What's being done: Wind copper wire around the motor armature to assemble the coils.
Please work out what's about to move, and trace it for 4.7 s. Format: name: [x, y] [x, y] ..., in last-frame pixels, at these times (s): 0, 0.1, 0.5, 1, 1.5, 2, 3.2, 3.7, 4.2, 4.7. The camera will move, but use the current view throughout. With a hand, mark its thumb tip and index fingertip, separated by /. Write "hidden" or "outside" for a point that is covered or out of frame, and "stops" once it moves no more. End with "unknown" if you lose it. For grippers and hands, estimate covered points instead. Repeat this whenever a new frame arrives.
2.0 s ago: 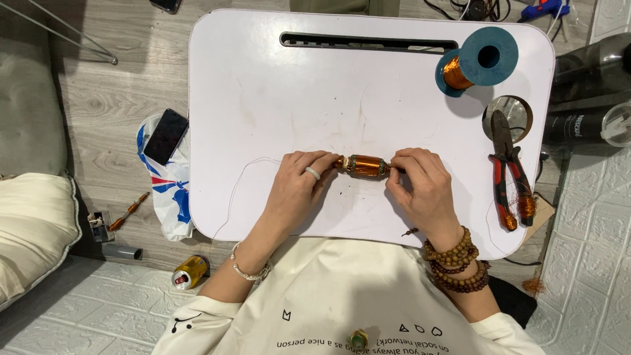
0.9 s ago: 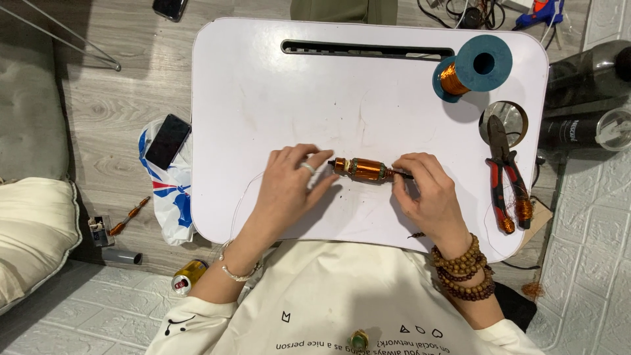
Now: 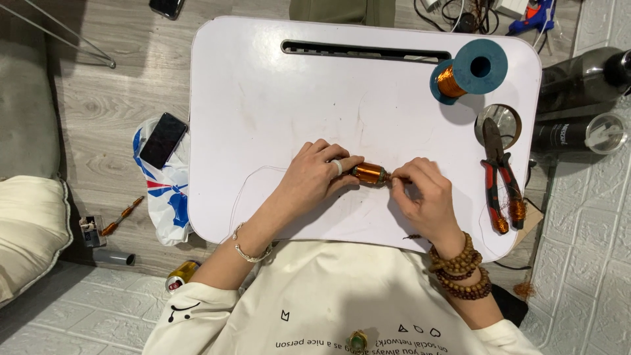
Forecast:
copper-wound motor armature: [368, 174] [368, 173] [365, 176] [366, 174] [364, 179] [356, 172] [349, 175] [366, 171] [362, 173] [359, 174]
left hand: [359, 180]/[359, 160] [359, 181]/[359, 160] [357, 183]/[359, 161] [337, 173]/[334, 170] [323, 176]/[323, 175] [326, 170]/[327, 150] [345, 180]/[348, 171] [342, 175]/[341, 171] stops
right hand: [395, 177]/[392, 180] [390, 178]/[386, 178] [381, 184]/[377, 190] [387, 181]/[381, 186] [388, 177]/[381, 182] [374, 192]/[375, 177] [361, 187]/[349, 168] [374, 182]/[353, 169] [372, 185]/[356, 171] [376, 187]/[361, 172]

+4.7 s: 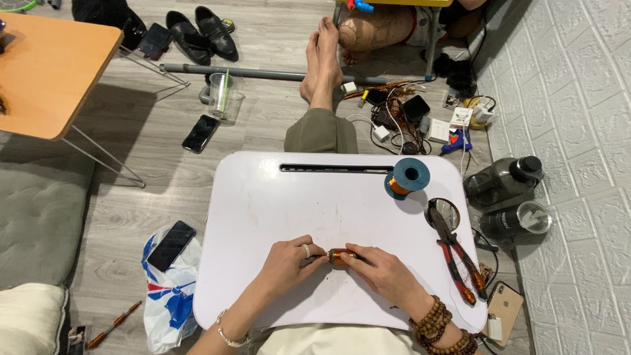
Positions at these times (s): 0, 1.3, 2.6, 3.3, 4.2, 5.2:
copper-wound motor armature: [341, 256] [337, 253] [341, 246] [341, 246] [345, 238] [355, 240]
thin copper wire strand: hidden hidden hidden hidden [279, 253] [253, 251]
left hand: [325, 257]/[324, 256] [321, 267]/[314, 265] [289, 263]/[286, 262] [280, 253]/[279, 253] [248, 253]/[246, 254] [182, 247]/[178, 246]
right hand: [356, 268]/[342, 253] [354, 274]/[346, 263] [352, 266]/[341, 252] [358, 261]/[348, 249] [361, 260]/[357, 254] [364, 263]/[363, 255]

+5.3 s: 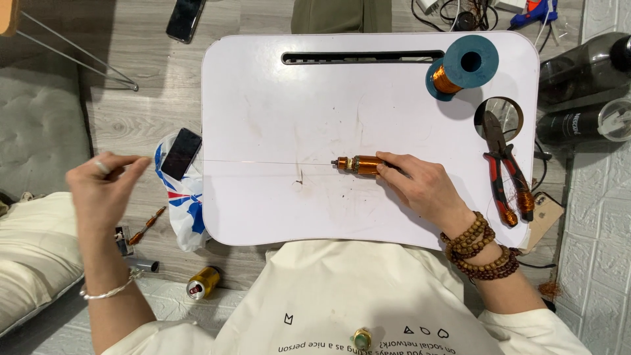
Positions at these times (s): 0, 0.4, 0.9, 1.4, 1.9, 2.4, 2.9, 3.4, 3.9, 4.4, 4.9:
copper-wound motor armature: [368, 165] [375, 158] [375, 158] [375, 158] [375, 158] [375, 158] [375, 158] [375, 158] [375, 158] [375, 158] [367, 145]
thin copper wire strand: [246, 162] [286, 199] [379, 284] [364, 221] [346, 207] [436, 207] [419, 191] [406, 181] [404, 175] [375, 192] [400, 167]
left hand: [150, 162]/[145, 161] [143, 225]/[141, 221] [366, 287]/[367, 279] [259, 214]/[251, 209] [202, 175]/[189, 185] [419, 221]/[400, 233] [357, 179]/[347, 185] [332, 163]/[326, 169] [370, 194]/[360, 198] [359, 189]/[347, 193] [354, 157]/[362, 142]
right hand: [381, 177]/[380, 167] [385, 178]/[389, 154] [397, 289]/[392, 280] [478, 239]/[468, 234] [492, 233]/[477, 228] [438, 232]/[425, 213] [443, 212]/[432, 207] [444, 197]/[434, 195] [381, 194]/[373, 194] [388, 194]/[382, 198] [421, 173]/[416, 172]

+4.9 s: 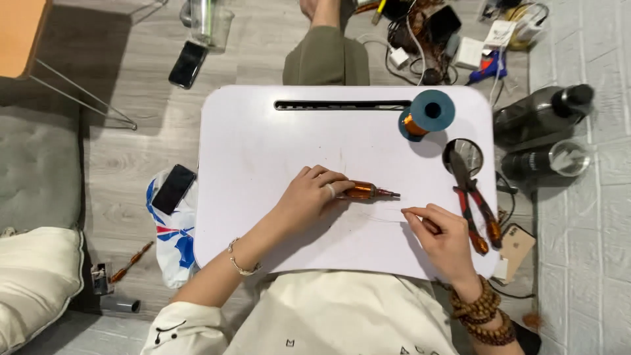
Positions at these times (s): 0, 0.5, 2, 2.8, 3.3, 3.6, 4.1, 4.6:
copper-wound motor armature: [360, 191] [352, 196] stops
thin copper wire strand: [386, 210] hidden [388, 223] [386, 218] stops
right hand: [404, 216]/[401, 215] [365, 233]/[362, 236] [396, 226]/[388, 229] [388, 218]/[386, 219] [388, 220]/[386, 220] [389, 221]/[387, 219] [388, 221]/[386, 220] [387, 217]/[384, 215]

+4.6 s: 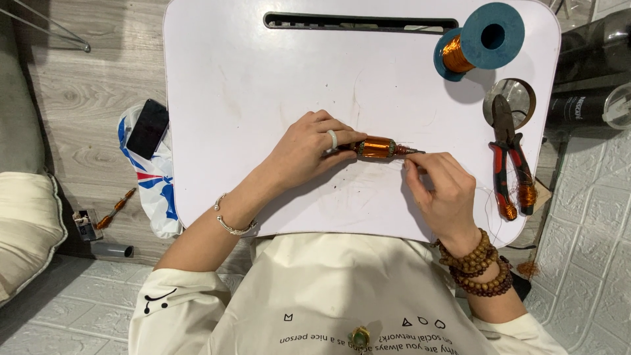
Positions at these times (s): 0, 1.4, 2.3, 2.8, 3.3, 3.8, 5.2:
thin copper wire strand: [405, 160] [405, 162] [404, 162] [405, 162] [403, 163] [403, 162] [477, 184]

